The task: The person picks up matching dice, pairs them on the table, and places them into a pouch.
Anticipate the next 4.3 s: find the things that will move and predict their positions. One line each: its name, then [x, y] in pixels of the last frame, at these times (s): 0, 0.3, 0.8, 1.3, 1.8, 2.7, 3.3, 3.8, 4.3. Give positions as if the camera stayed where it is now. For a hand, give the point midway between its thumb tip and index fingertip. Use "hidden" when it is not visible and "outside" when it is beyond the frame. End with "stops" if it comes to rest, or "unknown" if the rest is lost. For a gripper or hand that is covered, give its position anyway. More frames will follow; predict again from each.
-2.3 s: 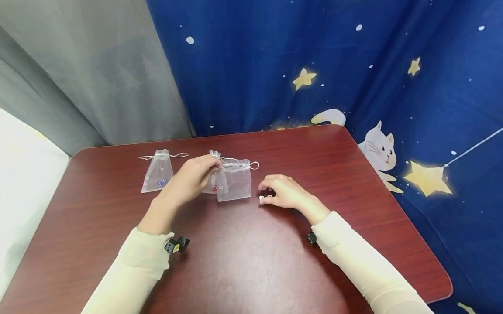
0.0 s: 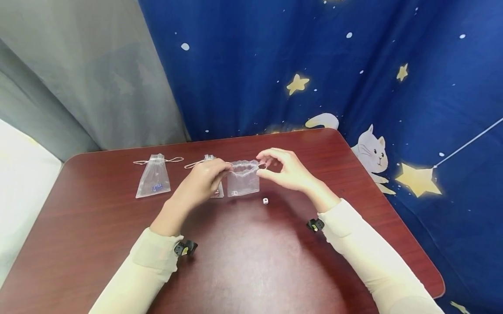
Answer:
small white die: [235, 193] [234, 191] [233, 191] [233, 192] [235, 194] [235, 195] [227, 200] [230, 197] [234, 185]
small white die: [266, 201] [266, 201] [266, 201] [265, 200] [266, 201] [261, 162] [241, 200] [244, 196] [246, 189]
left hand: [226, 171] [223, 170] [222, 171] [224, 172] [225, 173] [227, 174] [227, 175] [227, 173] [218, 166]
right hand: [253, 166] [264, 171] [266, 184] [260, 201] [260, 203] [255, 164] [249, 173] [253, 174] [263, 163]

